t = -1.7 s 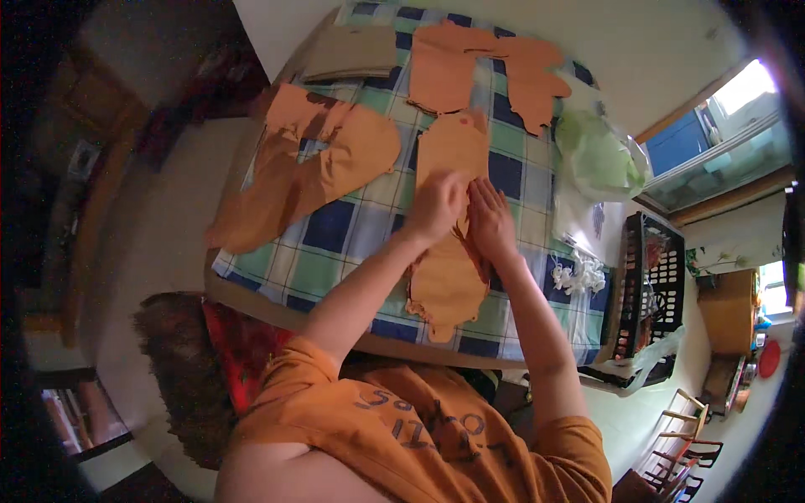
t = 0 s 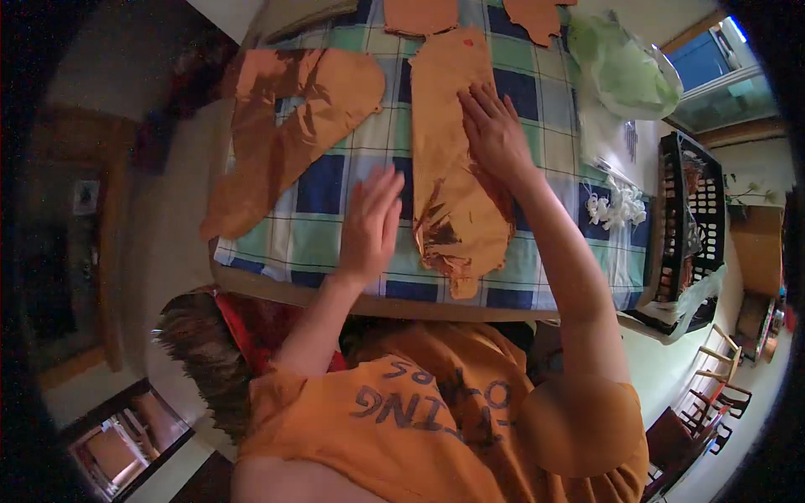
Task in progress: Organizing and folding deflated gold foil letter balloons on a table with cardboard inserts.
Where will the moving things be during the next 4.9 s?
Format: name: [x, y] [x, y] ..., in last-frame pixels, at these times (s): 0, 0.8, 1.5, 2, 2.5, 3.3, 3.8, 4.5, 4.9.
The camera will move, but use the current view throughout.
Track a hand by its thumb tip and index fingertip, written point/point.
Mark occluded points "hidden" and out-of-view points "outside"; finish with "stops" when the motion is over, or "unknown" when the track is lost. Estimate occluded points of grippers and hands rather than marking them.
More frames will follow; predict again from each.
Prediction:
gold foil letter balloon: [455, 170] [457, 169] [461, 160] [464, 156] [464, 176] [458, 94] [458, 94] [460, 84] [465, 196]
cardboard insert: [308, 13] [308, 13] [308, 13] [308, 13] outside [455, 164] [464, 167] [451, 168] [514, 170]
left hand: [405, 207]/[404, 174] [408, 244]/[411, 203] [450, 145]/[438, 107] [458, 150]/[440, 114] [461, 155]/[443, 118] [434, 172]/[437, 145] [455, 188]/[455, 156] stops
right hand: [470, 119]/[466, 94] [468, 120]/[466, 95] [475, 115]/[475, 89] [447, 28]/[453, 21] outside/[380, 7] [530, 195]/[535, 179] [481, 195]/[487, 159] [504, 100]/[504, 100] [483, 132]/[477, 111]

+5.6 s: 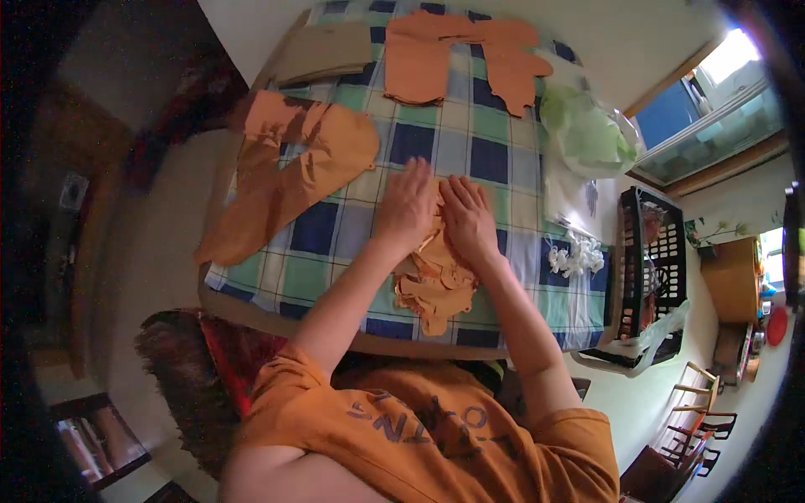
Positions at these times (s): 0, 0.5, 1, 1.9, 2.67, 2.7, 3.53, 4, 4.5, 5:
gold foil letter balloon: [435, 251] [442, 250] [441, 252] hidden [448, 217] [450, 217] [448, 185] [441, 180] [458, 238] [458, 243]
cardboard insert: [488, 214] [488, 214] [479, 228] [484, 228] [547, 246] [561, 254] [451, 262] [448, 260] [441, 285] [454, 291]
left hand: [427, 199]/[424, 170] [432, 215]/[427, 183] [433, 214]/[426, 182] unknown
right hand: [450, 209]/[447, 182] [472, 222]/[481, 219] [487, 266]/[495, 262] [491, 218]/[501, 203] [592, 247]/[594, 248] [607, 260]/[608, 260] [466, 264]/[467, 237] [461, 265]/[459, 236] [459, 266]/[458, 243] [517, 215]/[508, 199]

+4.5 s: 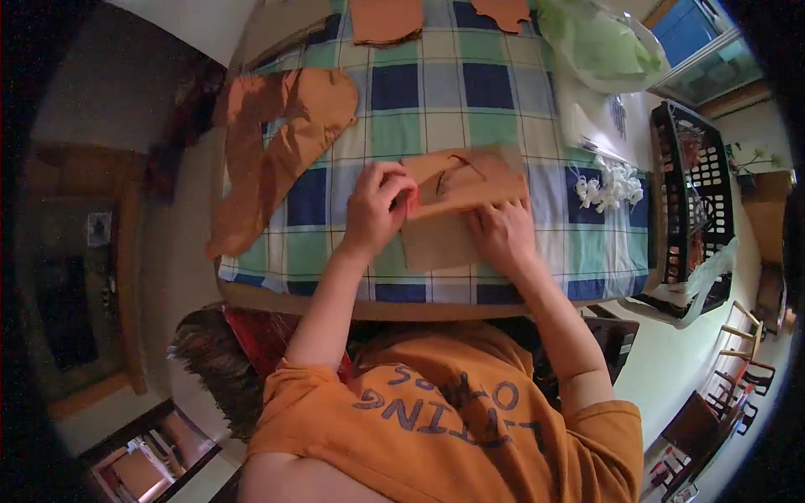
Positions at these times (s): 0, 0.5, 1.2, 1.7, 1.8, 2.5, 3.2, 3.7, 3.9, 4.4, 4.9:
gold foil letter balloon: [463, 181] [463, 187] [462, 198] [469, 191] [468, 192] [469, 191] [462, 204] [471, 166] [465, 169] [459, 174] [449, 183]
cardboard insert: [453, 236] [471, 241] [471, 241] [478, 241] [511, 234] [533, 86] [455, 177] stops
left hand: [408, 193]/[409, 182] [414, 201]/[405, 180] [453, 182]/[437, 145] [456, 201]/[431, 156] [454, 204]/[430, 158] [455, 202]/[433, 156] [444, 205]/[422, 159] [432, 176]/[410, 136] [413, 182]/[394, 146] [395, 157]/[395, 128] [401, 158]/[397, 145]
right hand: [474, 212]/[468, 185] [529, 144]/[514, 126] [472, 190]/[461, 155] [511, 179]/[513, 153] [526, 189]/[535, 181] [595, 119]/[596, 114] [536, 175]/[542, 170] [516, 147]/[524, 130] [515, 170]/[522, 151] [510, 157]/[509, 140] [471, 168]/[466, 139]

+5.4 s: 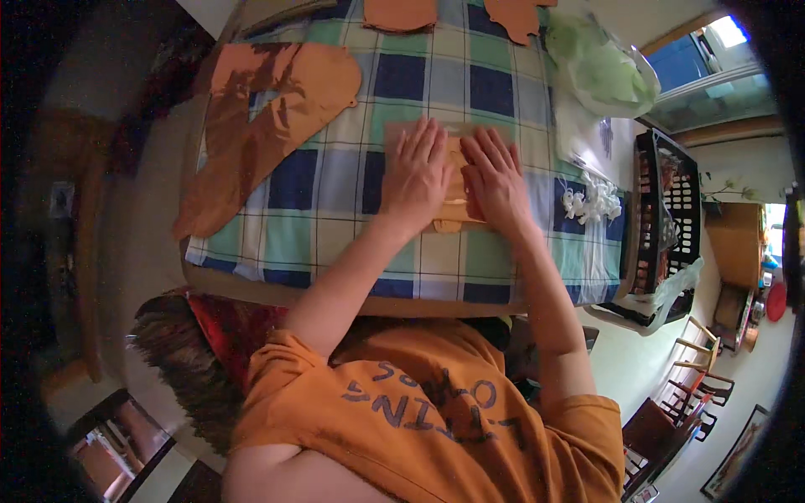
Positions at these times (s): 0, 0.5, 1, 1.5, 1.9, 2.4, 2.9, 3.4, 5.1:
gold foil letter balloon: [453, 180] [449, 180] [457, 181] [459, 181] [442, 179] [452, 183] [451, 170] [453, 173] [446, 165]
left hand: [443, 161]/[438, 132] [448, 178]/[435, 133] [446, 178]/[435, 131] [448, 181]/[440, 136] [433, 178]/[418, 135] [452, 175]/[447, 140] [461, 178]/[467, 139] [464, 201]/[469, 148] [454, 182]/[461, 147]
right hand: [469, 169]/[468, 139] [464, 181]/[469, 144] [503, 170]/[506, 168] [495, 161]/[499, 135] [467, 171]/[469, 139] [467, 169]/[465, 138] [466, 167]/[463, 137] [499, 226]/[484, 203] [452, 204]/[454, 178]

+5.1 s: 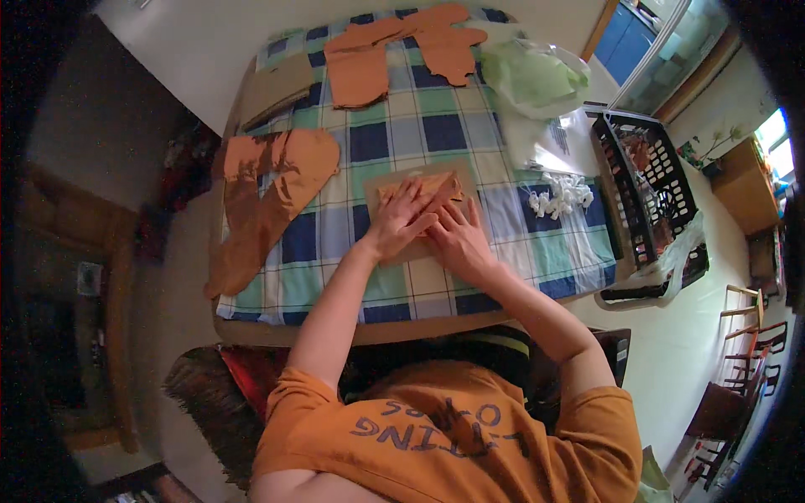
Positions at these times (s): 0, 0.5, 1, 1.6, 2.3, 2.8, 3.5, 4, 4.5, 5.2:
left hand: [430, 216]/[432, 188] [438, 233]/[438, 197] [434, 237]/[434, 198] [435, 237]/[434, 196] stops
right hand: [436, 237]/[431, 214] [484, 234]/[475, 216] [560, 221]/[556, 208] [573, 192]/[573, 191] [471, 182]/[462, 193] [463, 183]/[475, 199] [480, 212]/[474, 208] [489, 217]/[476, 214] [480, 215]/[468, 216] [464, 201]/[453, 183]

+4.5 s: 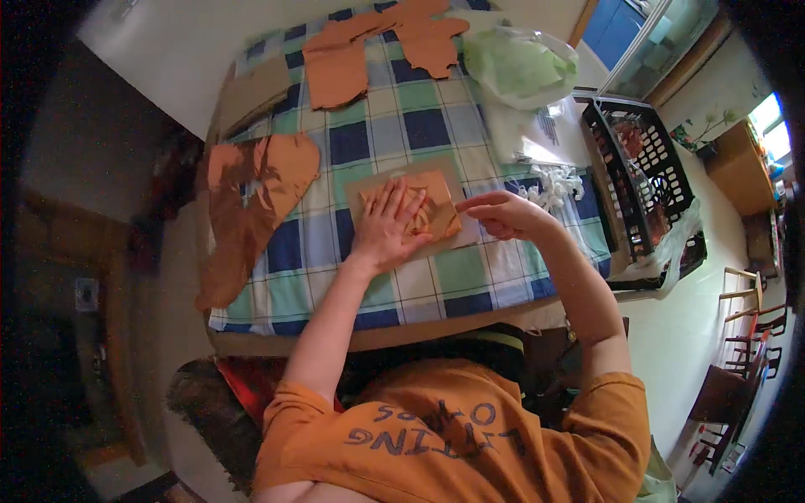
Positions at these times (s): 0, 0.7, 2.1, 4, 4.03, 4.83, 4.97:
gold foil letter balloon: [415, 210] [412, 213] [421, 209] [490, 242] [482, 244] [440, 240] [434, 230]
cardboard insert: [411, 209] [411, 209] [412, 212] [483, 243] [476, 245] [435, 243] [429, 235]
clear plastic sleeve: hidden hidden [403, 155] [378, 160] [381, 159] [397, 167] [400, 166]
left hand: [427, 236]/[420, 192] [425, 238]/[420, 194] [435, 232]/[422, 191] [406, 192]/[406, 187] [405, 192]/[405, 188] [402, 212]/[403, 207] [398, 211]/[402, 202]
right hand: [466, 213]/[454, 213] [449, 199]/[437, 181] [424, 165]/[414, 153] [524, 232]/[529, 224] [514, 234]/[520, 223] [466, 229]/[484, 192] [468, 220]/[487, 180]

